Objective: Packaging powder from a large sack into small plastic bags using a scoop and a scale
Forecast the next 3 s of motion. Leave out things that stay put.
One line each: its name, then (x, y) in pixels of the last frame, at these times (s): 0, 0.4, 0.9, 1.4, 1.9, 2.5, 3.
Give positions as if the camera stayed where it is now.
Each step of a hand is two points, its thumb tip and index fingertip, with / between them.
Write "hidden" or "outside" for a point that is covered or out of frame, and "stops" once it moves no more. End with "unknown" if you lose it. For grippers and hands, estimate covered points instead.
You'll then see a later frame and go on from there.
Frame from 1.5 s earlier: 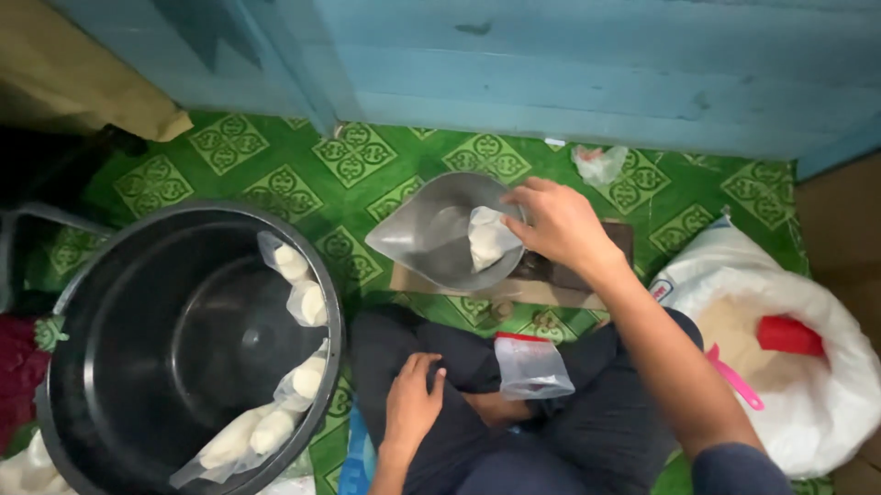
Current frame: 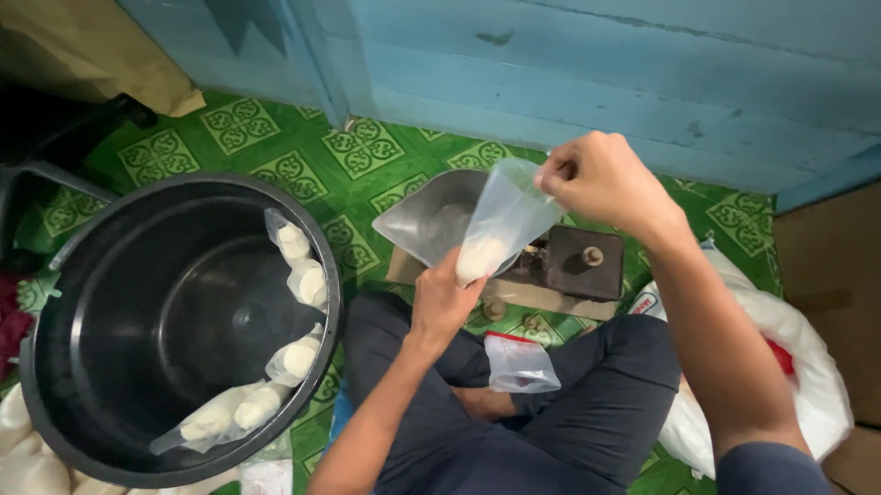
small clear plastic bag of powder: (501, 224) (488, 236) (488, 234) (506, 240) (517, 240) (519, 245) (554, 244)
left hand: (485, 274)/(474, 249) (507, 268)/(473, 216) (479, 232)/(471, 224) (487, 236)/(492, 228) (507, 242)/(502, 224) (513, 261)/(501, 209) (538, 249)/(534, 193)
right hand: (548, 186)/(546, 194) (517, 205)/(516, 201) (506, 212)/(505, 209) (532, 227)/(525, 223) (529, 238)/(532, 222) (535, 239)/(536, 226) (588, 249)/(598, 227)

